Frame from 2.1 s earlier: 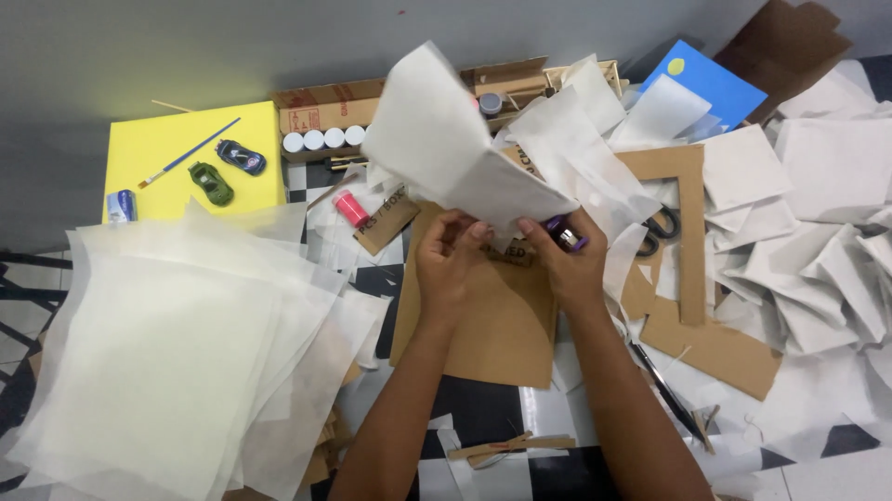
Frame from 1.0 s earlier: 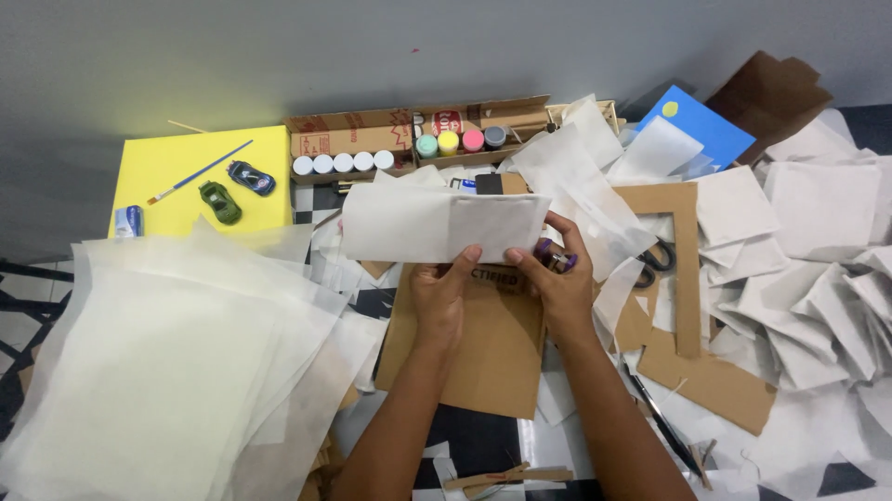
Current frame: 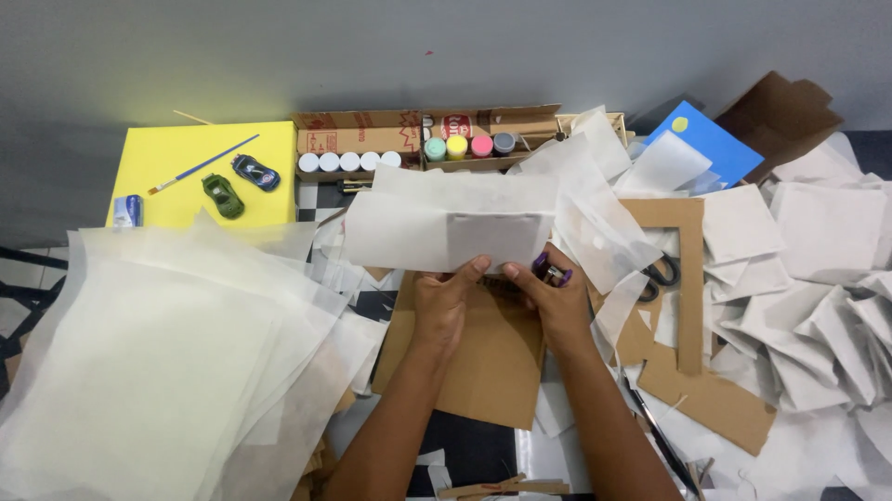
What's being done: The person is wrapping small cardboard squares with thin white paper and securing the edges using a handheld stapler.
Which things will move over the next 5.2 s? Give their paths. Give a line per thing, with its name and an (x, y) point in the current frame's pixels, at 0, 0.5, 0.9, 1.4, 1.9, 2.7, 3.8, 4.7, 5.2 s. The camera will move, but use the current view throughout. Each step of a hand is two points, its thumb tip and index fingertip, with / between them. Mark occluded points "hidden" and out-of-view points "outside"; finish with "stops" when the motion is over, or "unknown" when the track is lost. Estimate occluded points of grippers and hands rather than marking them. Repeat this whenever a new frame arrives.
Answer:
cardboard square wrapped in white paper: (492, 242) (495, 241) (495, 238) (494, 236) (492, 234) (459, 222) (476, 230) (478, 229) (486, 227)
purple handheld stapler: (552, 271) (549, 272) (552, 271) (550, 268) (553, 269) (507, 267) (514, 271) (517, 272) (525, 270)
left hand: (490, 263)/(466, 236) (488, 262)/(464, 231) (486, 259)/(465, 232) (493, 262)/(474, 242) (493, 259)/(476, 244) (470, 243)/(452, 222) (485, 256)/(464, 233) (486, 255)/(464, 231) (488, 253)/(466, 223)
right hand: (501, 267)/(514, 263) (501, 264)/(515, 267) (504, 263)/(517, 263) (507, 263)/(518, 259) (509, 263)/(521, 265) (495, 277)/(503, 245) (501, 276)/(511, 250) (509, 270)/(515, 254) (517, 266)/(519, 255)

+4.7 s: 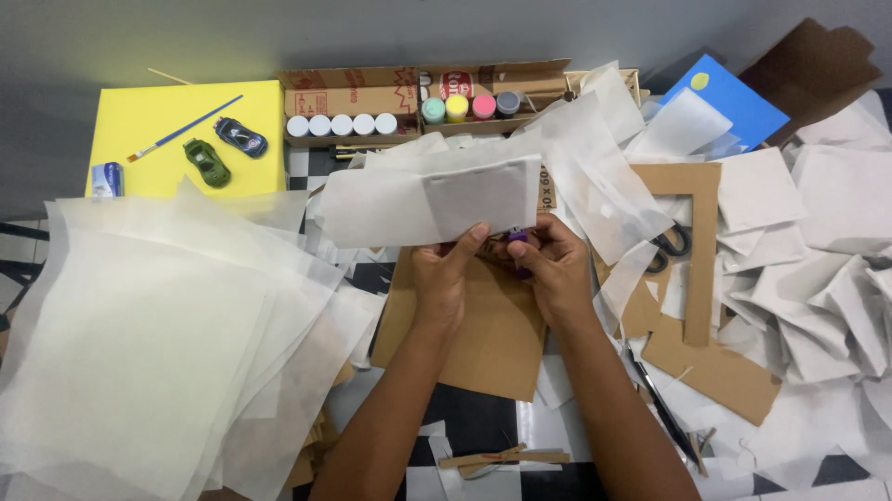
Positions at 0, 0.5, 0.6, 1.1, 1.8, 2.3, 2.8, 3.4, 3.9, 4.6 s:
cardboard square wrapped in white paper: (478, 199) (486, 197) (491, 200) (497, 193) (504, 191) (506, 193) (517, 189) (521, 181) (531, 187) (535, 187)
right hand: (511, 243)/(516, 226) (519, 239)/(521, 227) (522, 236)/(524, 230) (527, 235)/(532, 227) (498, 246)/(514, 229) (509, 243)/(520, 233) (524, 236)/(532, 229) (511, 242)/(522, 230) (498, 248)/(511, 234) (495, 244)/(509, 236)

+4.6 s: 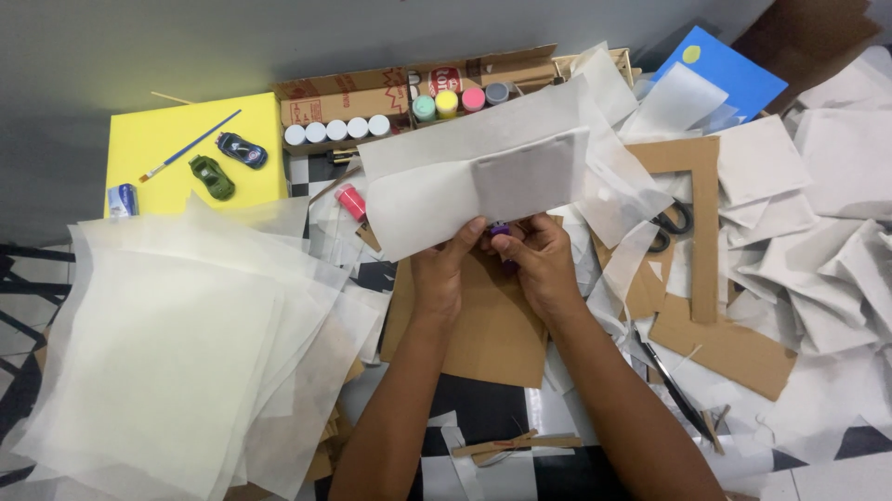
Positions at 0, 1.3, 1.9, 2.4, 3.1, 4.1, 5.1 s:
cardboard square wrapped in white paper: (524, 177) (519, 195) (528, 198) (528, 195) (421, 210) (460, 212) (440, 222)
purple handheld stapler: (500, 237) (607, 211) (607, 205) (607, 212) (491, 277) (488, 270) (488, 270)
black-handled scissors: (670, 223) (670, 223) (670, 223) (670, 223) (670, 223) (653, 223) (709, 238)
left hand: (483, 216)/(456, 192) (463, 214)/(441, 183) (490, 213)/(401, 181) (529, 237)/(478, 180) (426, 209)/(406, 191) (463, 227)/(455, 213) (442, 219)/(439, 208)
right hand: (489, 237)/(503, 227) (563, 199)/(587, 172) (563, 194)/(583, 185) (567, 198)/(582, 201) (466, 311)/(477, 249) (634, 237)/(653, 229) (708, 291)/(699, 205)

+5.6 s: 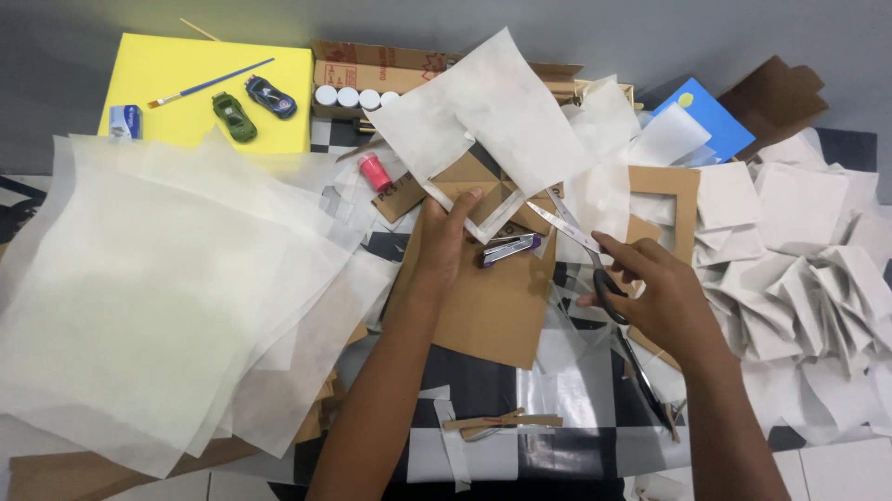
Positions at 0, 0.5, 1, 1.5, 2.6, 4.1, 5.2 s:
cardboard square wrapped in white paper: (474, 192) (482, 194) (486, 193) (484, 194) (492, 195) (507, 211) (509, 201)
black-handled scissors: (595, 257) (569, 232) (574, 229) (570, 228) (564, 221) (557, 215) (621, 249)
left hand: (489, 186)/(466, 173) (501, 191)/(477, 176) (495, 195)/(477, 181) (495, 196)/(477, 185) (507, 199)/(491, 193) (511, 221)/(500, 214) (496, 198)/(489, 168)
right hand: (590, 300)/(600, 238) (576, 267)/(576, 214) (582, 260)/(579, 207) (583, 256)/(575, 210) (569, 244)/(565, 201) (561, 237)/(587, 238) (629, 281)/(599, 254)

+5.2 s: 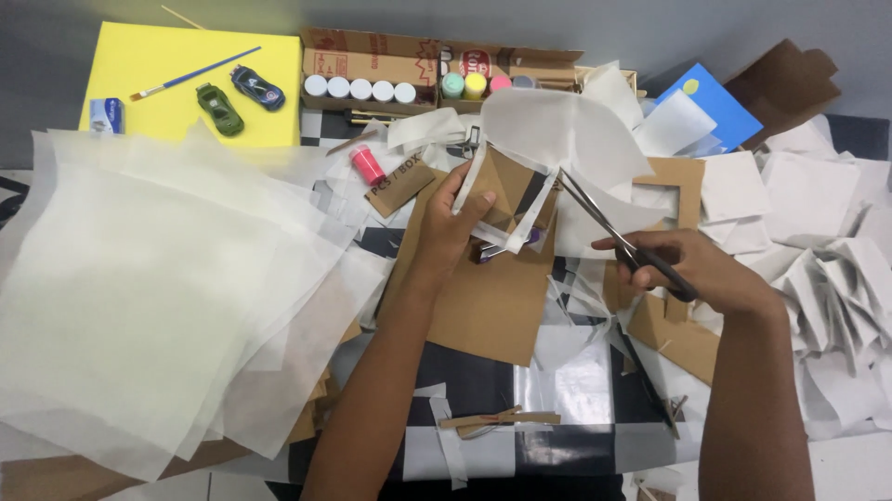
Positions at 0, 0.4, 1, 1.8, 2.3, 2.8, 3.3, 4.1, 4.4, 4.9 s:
cardboard square wrapped in white paper: (506, 195) (511, 209) (509, 212) (511, 212) (516, 215) (515, 218) (517, 219) (520, 218) stops
black-handled scissors: (622, 244) (628, 240) (630, 243) (629, 242) (620, 232) (615, 227) (609, 222) (607, 223) (593, 209) (586, 204)
left hand: (491, 192)/(485, 160) (503, 205)/(496, 170) (502, 207)/(498, 170) (505, 210)/(499, 172) (506, 211)/(499, 171) (509, 213)/(509, 180) (510, 215)/(511, 182) (509, 213)/(507, 181) (512, 216)/(512, 185) (511, 222)/(512, 182)
right hand: (629, 278)/(599, 249) (641, 274)/(602, 242) (638, 274)/(604, 243) (639, 275)/(603, 244) (626, 265)/(596, 237) (618, 260)/(591, 230) (614, 256)/(590, 225) (612, 263)/(589, 229) (601, 248)/(581, 233) (582, 243)/(571, 206)

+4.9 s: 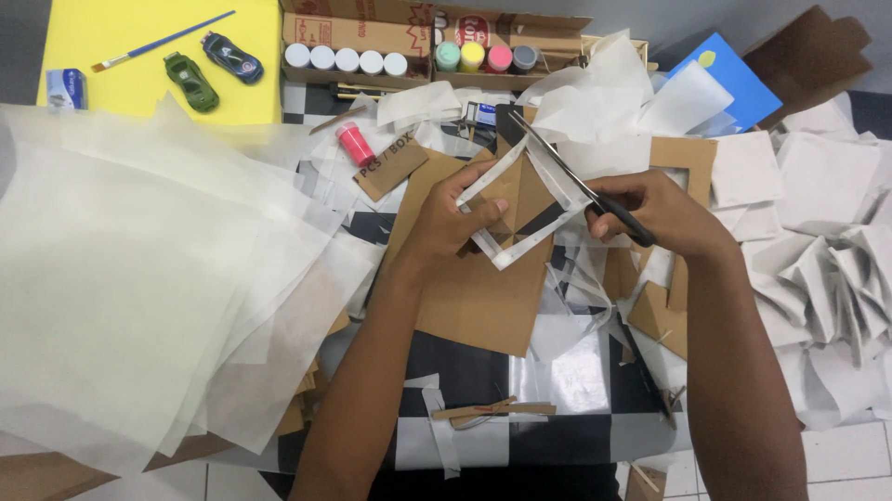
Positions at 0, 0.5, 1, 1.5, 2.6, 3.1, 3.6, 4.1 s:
cardboard square wrapped in white paper: (519, 203) (518, 203) (484, 170) (461, 166) (459, 153) (483, 156) (500, 147) (468, 121)
purple handheld stapler: hidden hidden (501, 232) (501, 232) (543, 167) (555, 175) (519, 220) (531, 208)
black-handled scissors: (585, 189) (587, 187) (652, 170) (635, 210) (648, 216) stops
left hand: (504, 210)/(506, 166) (509, 211)/(509, 167) (477, 175)/(464, 153) (457, 171)/(433, 137) (457, 147)/(436, 146) (496, 155)/(494, 155) (472, 195)/(496, 195) (486, 171)/(488, 179)
right hand: (579, 232)/(569, 191) (581, 234)/(578, 194) (630, 209)/(671, 184) (631, 248)/(642, 204) (511, 169)/(507, 164) (514, 176)/(515, 175) (524, 181)/(524, 186) (510, 173)/(521, 167)

